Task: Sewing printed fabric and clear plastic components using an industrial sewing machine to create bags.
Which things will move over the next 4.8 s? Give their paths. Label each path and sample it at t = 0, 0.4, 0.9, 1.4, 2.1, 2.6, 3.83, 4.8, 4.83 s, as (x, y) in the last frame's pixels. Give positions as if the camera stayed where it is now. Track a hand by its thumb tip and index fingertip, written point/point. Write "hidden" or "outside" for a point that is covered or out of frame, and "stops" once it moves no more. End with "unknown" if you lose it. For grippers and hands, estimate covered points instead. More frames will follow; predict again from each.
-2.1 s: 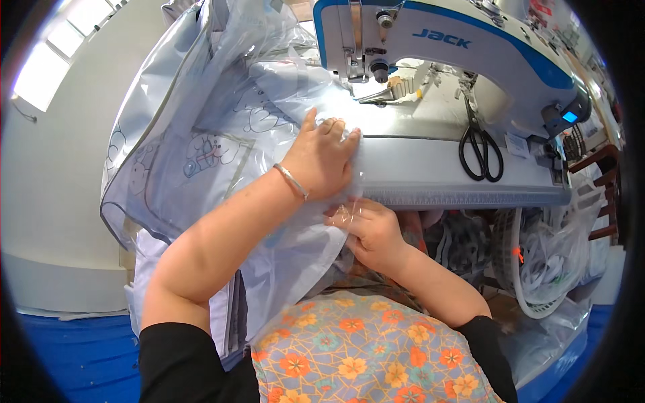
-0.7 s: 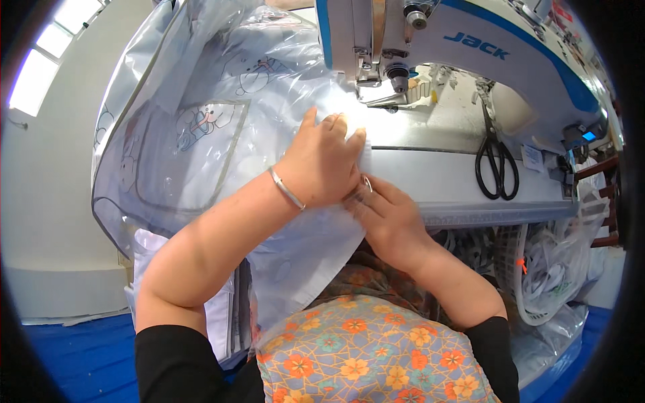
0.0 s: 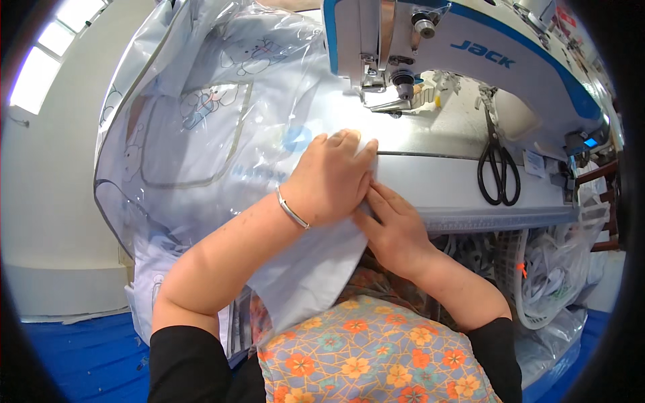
white cartoon-printed fabric piece with clear plastic panel: (237, 146) (240, 139) (281, 147) (271, 154) (240, 143) (232, 149) (242, 146) (232, 158) (232, 159)
long gray strap: hidden hidden hidden (556, 234) (389, 172) (391, 138) (291, 147) (290, 108) (291, 109)
left hand: (359, 174)/(368, 145) (356, 172)/(363, 143) (340, 187)/(345, 179) (347, 179)/(343, 183) (354, 146)/(359, 142) (359, 161)/(359, 158) (360, 150)/(363, 131) (343, 166)/(356, 136) (345, 165)/(357, 135)
right hand: (368, 227)/(351, 208) (355, 225)/(341, 204) (532, 231)/(535, 227) (566, 240)/(566, 233) (287, 226)/(275, 218) (355, 201)/(356, 159) (381, 238)/(367, 216) (391, 234)/(374, 222) (391, 237)/(375, 224)

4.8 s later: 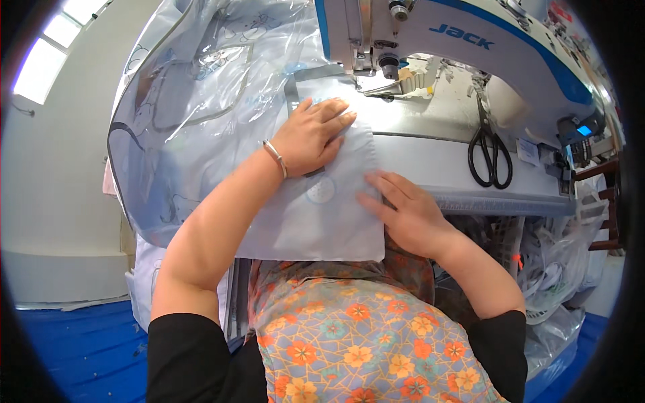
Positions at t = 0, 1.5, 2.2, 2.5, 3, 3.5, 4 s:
white cartoon-printed fabric piece with clear plastic panel: (237, 131) (245, 84) (239, 75) (233, 77) (227, 67) (245, 109) (233, 120)
long gray strap: (292, 89) (294, 45) (295, 34) (292, 31) (289, 20) hidden hidden
left hand: (341, 141)/(353, 115) (348, 140)/(360, 119) (339, 135)/(357, 122) (335, 123)/(353, 112) (280, 103)/(301, 79) (316, 238)/(339, 224) (344, 102)/(339, 97)
right hand: (382, 210)/(367, 196) (369, 184)/(358, 159) (387, 136)/(375, 120) (380, 131)/(367, 114) (380, 129)/(370, 116) (354, 175)/(345, 155) (362, 190)/(350, 180)

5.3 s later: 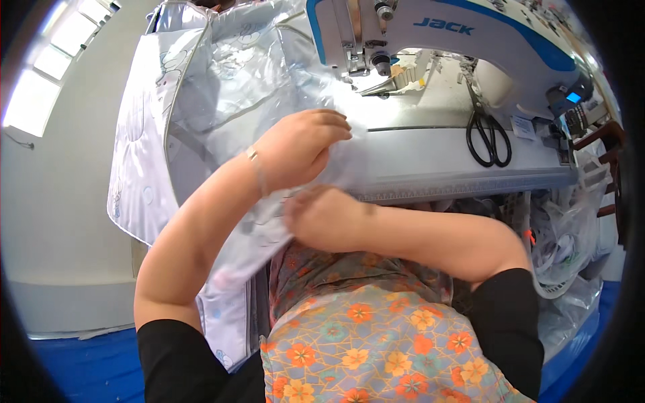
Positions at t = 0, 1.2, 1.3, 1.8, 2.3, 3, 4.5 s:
left hand: (319, 145)/(335, 133) (340, 144)/(349, 114) (339, 144)/(350, 119) (350, 132)/(350, 120) (355, 131)/(354, 116) (356, 141)/(354, 114) (270, 227)/(282, 198)
right hand: (306, 228)/(303, 220) (353, 222)/(340, 209) (355, 213)/(341, 199) (340, 230)/(328, 221) (361, 205)/(352, 196) (362, 195)/(353, 185) (358, 134)/(350, 113)

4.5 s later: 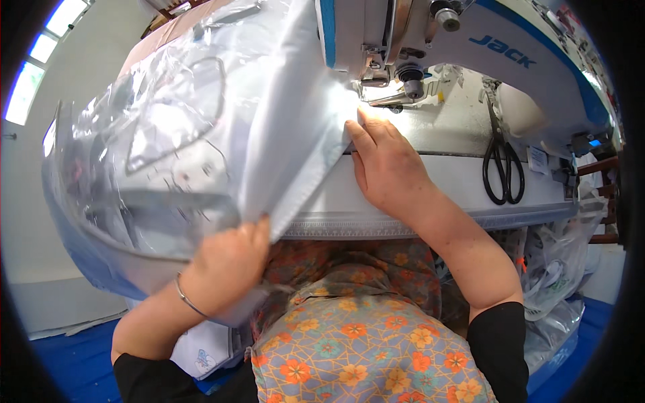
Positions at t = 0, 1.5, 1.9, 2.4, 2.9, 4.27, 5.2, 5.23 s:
white cartoon-printed fabric piece with clear plastic panel: (197, 146) (125, 183) (210, 238) (193, 192) (204, 167) (211, 188) (206, 200) (206, 200)
right hand: (360, 150)/(352, 124) (221, 258)/(206, 242) (337, 330)/(325, 314) (360, 293)/(348, 287) (355, 253)/(345, 246) (428, 207)/(430, 192) (408, 161)/(410, 161) (409, 157)/(410, 157)

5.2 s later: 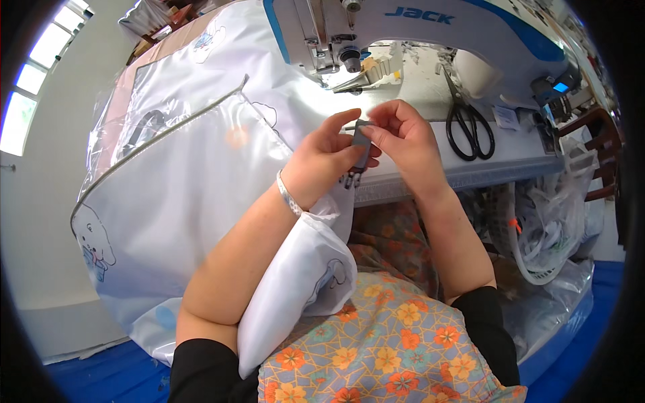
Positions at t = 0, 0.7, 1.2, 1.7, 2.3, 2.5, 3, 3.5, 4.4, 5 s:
white cartoon-printed fabric piece with clear plastic panel: (202, 186) (203, 181) (207, 173) (202, 173) (202, 194) (146, 200) (194, 145) (206, 179) (194, 153) (212, 156)
short gray strap with black buckle: (359, 158) (298, 93) (290, 93) (286, 91) (306, 81) stops
left hand: (354, 145)/(362, 119) (319, 118)/(325, 114) (313, 115)/(322, 103) (308, 114)/(313, 103) (232, 382)/(219, 351) (69, 299)/(76, 284) (140, 75)/(141, 76) (83, 256)/(91, 252) (75, 212)/(82, 204) (92, 218)/(101, 210)
right hand: (367, 127)/(369, 127) (342, 109)/(338, 104) (347, 115)/(337, 103) (354, 165)/(336, 148) (301, 252)/(291, 247) (307, 263)/(294, 260) (342, 274)/(324, 270) (341, 263)/(330, 257) (346, 166)/(333, 159) (362, 216)/(347, 206)

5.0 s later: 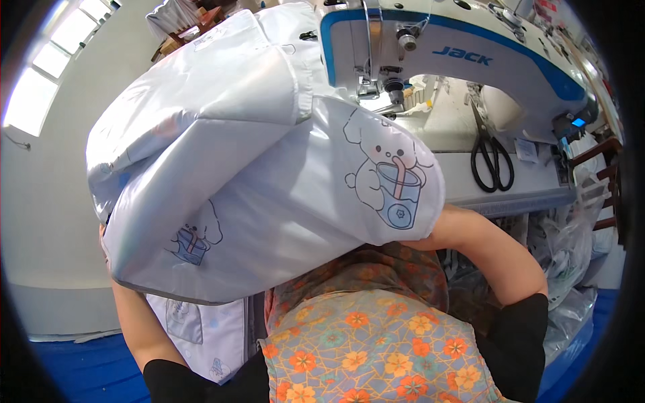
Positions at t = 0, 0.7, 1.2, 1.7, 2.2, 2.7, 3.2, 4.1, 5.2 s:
white cartoon-printed fabric piece with clear plastic panel: (242, 166) (237, 157) (237, 161) (245, 123) (242, 122) (254, 142) (254, 143) (254, 117) (256, 112)
left hand: (109, 211)/(119, 204) (105, 208)/(119, 198) (127, 230)/(130, 223) (93, 153)/(94, 150) (344, 157)/(379, 133) (297, 250)/(291, 229) (361, 181)/(356, 152) (348, 155)/(353, 130) (294, 207)/(317, 182)
right hand: (387, 239)/(373, 228) (389, 267)/(373, 262) (393, 250)/(379, 246) (391, 193)/(378, 184) (376, 208)/(363, 196) (390, 199)/(368, 188) (398, 185)/(379, 178) (383, 151)/(374, 142) (378, 164)/(364, 138)

